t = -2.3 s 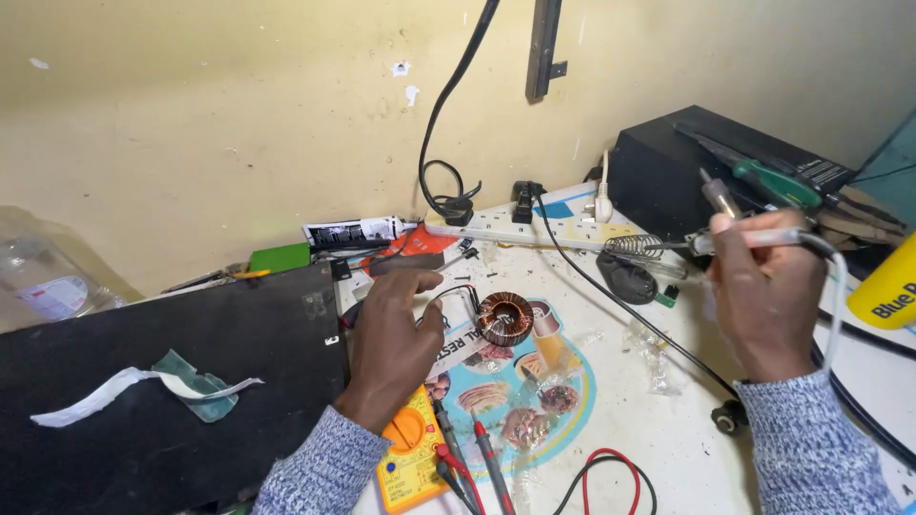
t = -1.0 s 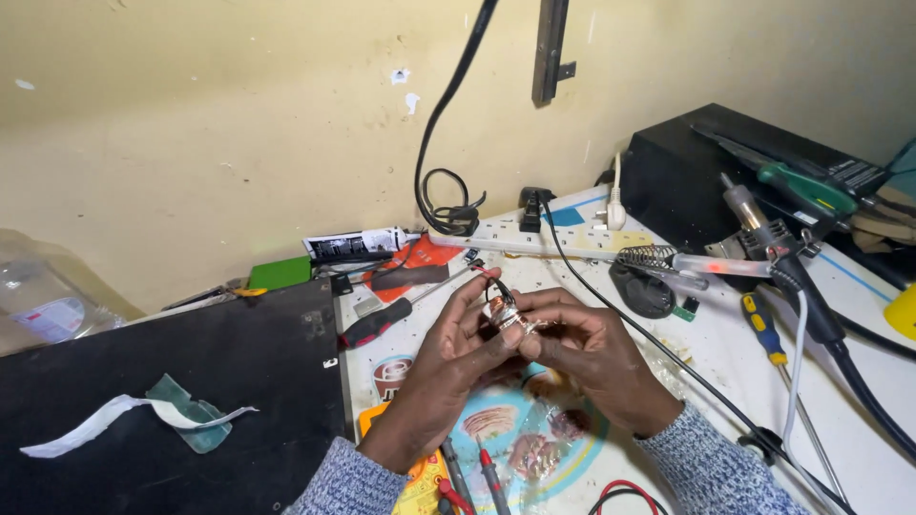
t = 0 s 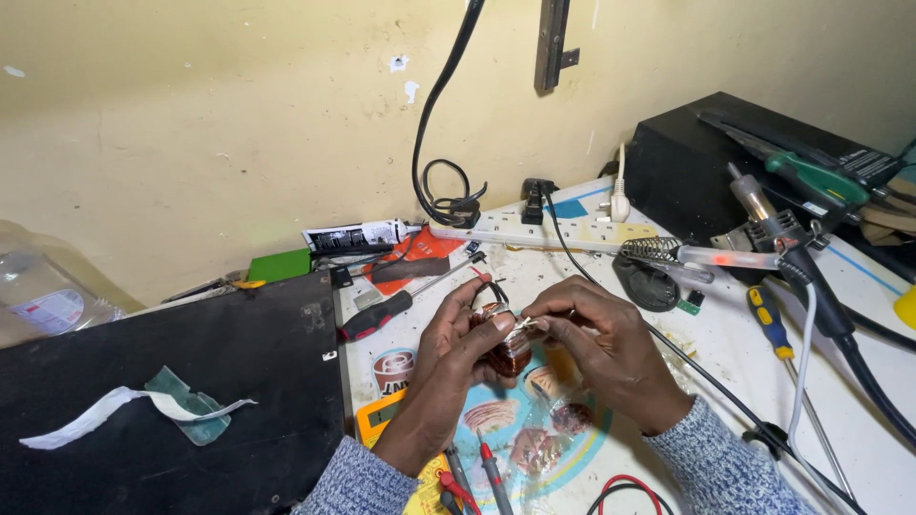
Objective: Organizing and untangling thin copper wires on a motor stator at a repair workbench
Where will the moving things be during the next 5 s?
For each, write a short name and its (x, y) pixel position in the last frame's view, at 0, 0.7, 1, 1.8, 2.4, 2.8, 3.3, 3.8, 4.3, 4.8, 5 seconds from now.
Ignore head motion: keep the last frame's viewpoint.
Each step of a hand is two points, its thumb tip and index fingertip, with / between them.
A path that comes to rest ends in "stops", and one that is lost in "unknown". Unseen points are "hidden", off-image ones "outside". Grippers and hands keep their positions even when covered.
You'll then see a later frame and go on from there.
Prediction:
copper-wound ring stator with lead wires: (504, 340) (480, 346) (480, 346) (483, 340) (465, 349) (473, 353) stops
left hand: (506, 316)/(487, 273) (493, 324)/(470, 271) (494, 330)/(471, 273) (498, 321)/(479, 278) (473, 303)/(474, 285) (483, 308)/(481, 290) stops
right hand: (549, 315)/(526, 313) (534, 327)/(539, 340) (525, 338)/(533, 351) (521, 347)/(518, 344) (528, 344)/(531, 333) (521, 351)/(508, 343) (517, 364)/(512, 361) (518, 357)/(544, 369) (521, 358)/(524, 355) (528, 361)/(531, 363) (551, 349)/(551, 347)

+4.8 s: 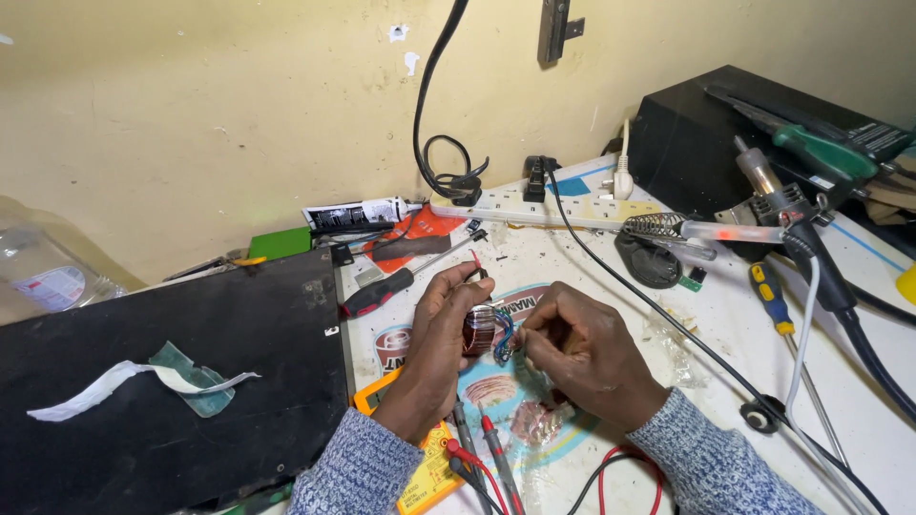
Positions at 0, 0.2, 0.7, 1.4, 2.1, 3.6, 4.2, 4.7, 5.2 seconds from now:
copper-wound ring stator with lead wires: (479, 329) (476, 331) (482, 333) (479, 336) (483, 332) (490, 329) (511, 310) (564, 317) (559, 319)
left hand: (491, 280)/(482, 266) (488, 285)/(478, 265) (494, 287)/(488, 265) (480, 292)/(484, 259) (478, 293)/(481, 261) (502, 299)/(483, 269) (480, 284)/(480, 243) (513, 310)/(490, 292) (535, 313)/(548, 307)
right hand: (528, 337)/(531, 338) (551, 325)/(552, 323) (519, 326)/(521, 320) (505, 331)/(513, 330) (566, 328)/(578, 341) (559, 308)/(558, 311) (512, 337)/(527, 288) (547, 324)/(545, 295) (546, 319)/(549, 288)

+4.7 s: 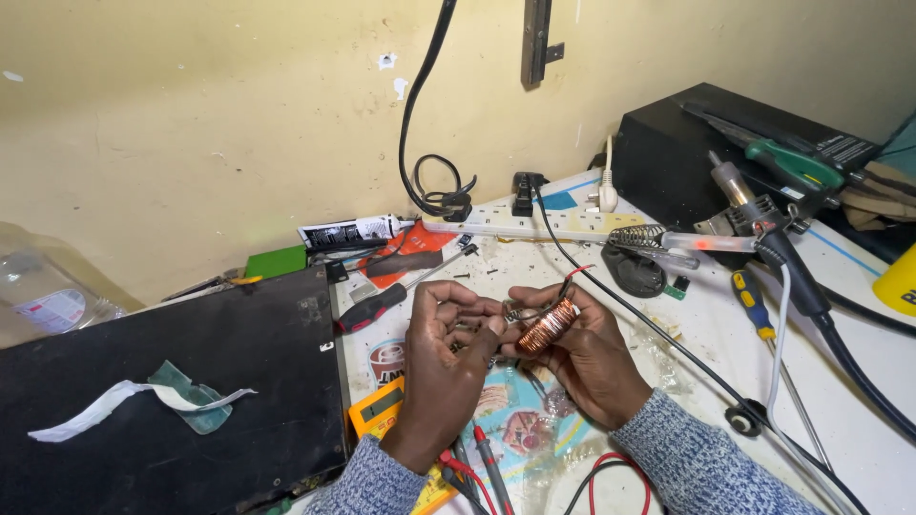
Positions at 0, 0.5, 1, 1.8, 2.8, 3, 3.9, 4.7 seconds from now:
copper-wound ring stator with lead wires: (548, 326) (543, 328) (538, 333) (533, 335) (520, 339) (519, 337) (516, 334) (495, 318)
left hand: (498, 321)/(476, 304) (519, 323)/(531, 317) (494, 312)/(513, 330) (480, 301)/(496, 314) (520, 346)/(502, 314) (517, 339)/(497, 315) (528, 358)/(510, 325) (495, 314)/(473, 293)
right hand: (533, 334)/(530, 306) (532, 329)/(534, 299) (528, 330)/(541, 286) (541, 342)/(543, 275) (535, 317)/(539, 286) (543, 296)/(546, 286) (535, 305)/(535, 318) (507, 340)/(510, 346)

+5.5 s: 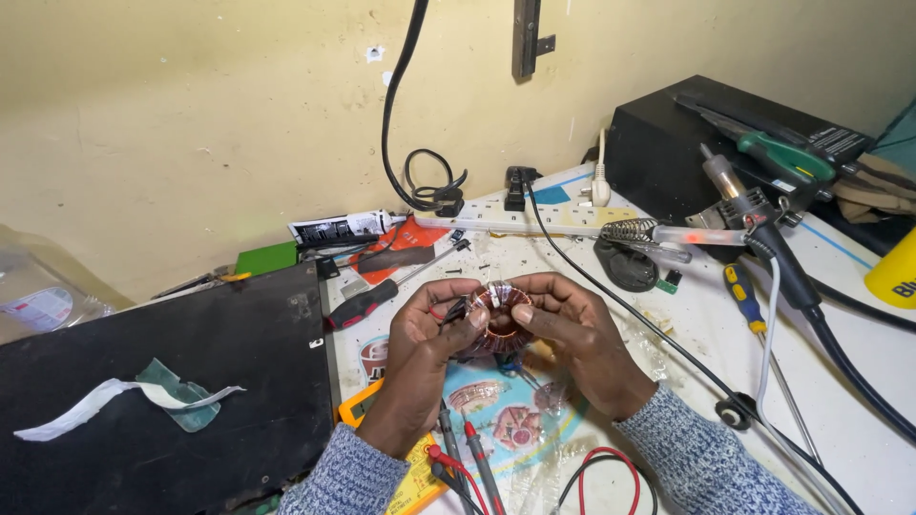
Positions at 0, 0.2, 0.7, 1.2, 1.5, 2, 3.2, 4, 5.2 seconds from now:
copper-wound ring stator with lead wires: (499, 319) (506, 324) (517, 327) (497, 322) (501, 326) (499, 330) (483, 319) (499, 321) (512, 325)
left hand: (484, 314)/(474, 286) (496, 321)/(485, 293) (510, 332)/(501, 302) (480, 309)/(470, 284) (485, 313)/(475, 287) (484, 316)/(474, 288) (475, 303)/(444, 273) (489, 310)/(461, 273) (427, 274)/(433, 258)
right hand: (515, 309)/(507, 293) (502, 323)/(510, 307) (515, 334)/(509, 303) (531, 300)/(518, 297) (534, 301)/(517, 294) (534, 305)/(515, 301) (552, 307)/(559, 290) (506, 338)/(496, 321) (520, 343)/(509, 313)

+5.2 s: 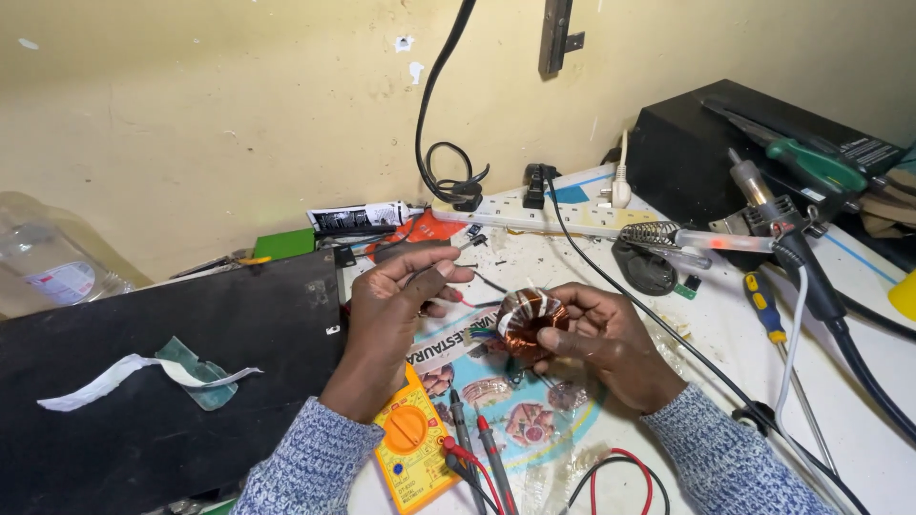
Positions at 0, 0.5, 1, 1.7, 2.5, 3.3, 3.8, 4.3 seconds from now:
copper-wound ring stator with lead wires: (531, 322) (544, 304) (525, 319) (543, 297) (519, 331) (499, 330) (489, 328) (486, 329)
left hand: (449, 267)/(454, 251) (494, 301)/(500, 269) (500, 282)/(499, 297) (531, 329)/(504, 265) (512, 317)/(511, 291) (502, 295)/(492, 284) (491, 289)/(483, 283) (493, 292)/(487, 285)
right hand: (539, 341)/(527, 310) (545, 330)/(546, 300) (523, 357)/(534, 323) (534, 319)/(564, 285) (513, 339)/(529, 315) (541, 310)/(544, 301) (617, 287)/(613, 267) (508, 353)/(505, 342)

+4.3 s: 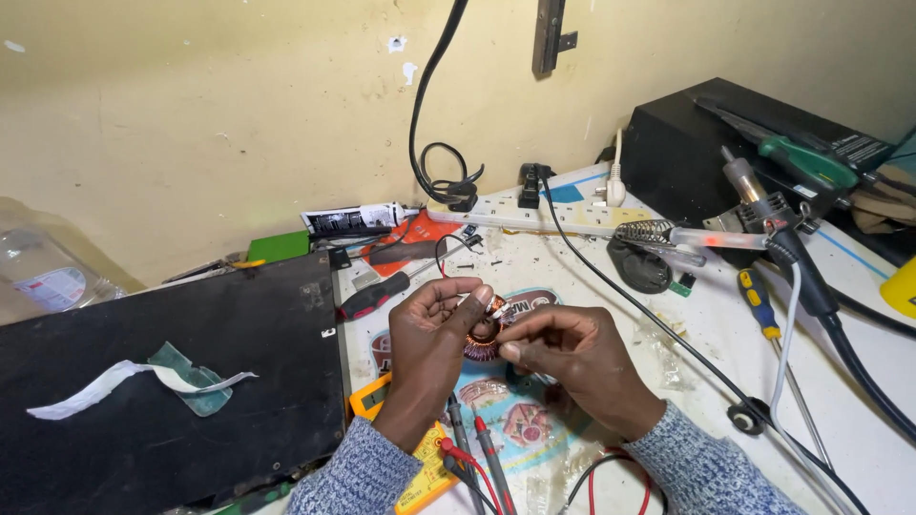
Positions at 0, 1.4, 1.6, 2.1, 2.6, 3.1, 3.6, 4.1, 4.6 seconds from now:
copper-wound ring stator with lead wires: (482, 329) (476, 328) (463, 319) (457, 313) (457, 313) (478, 323) (488, 325) (481, 327) (482, 331)
left hand: (488, 291)/(482, 284) (468, 287)/(473, 278) (451, 282)/(461, 274) (444, 278)/(453, 272) (444, 277)/(451, 272) (460, 279)/(480, 274) (491, 326)/(498, 281) (482, 333)/(492, 284) (481, 342)/(496, 286)
right hand: (504, 353)/(502, 342) (536, 345)/(539, 358) (577, 314)/(589, 333) (594, 332)/(595, 346) (524, 335)/(491, 363) (512, 336)/(509, 320) (520, 332)/(513, 322) (511, 345)/(514, 326) (506, 333)/(511, 327)

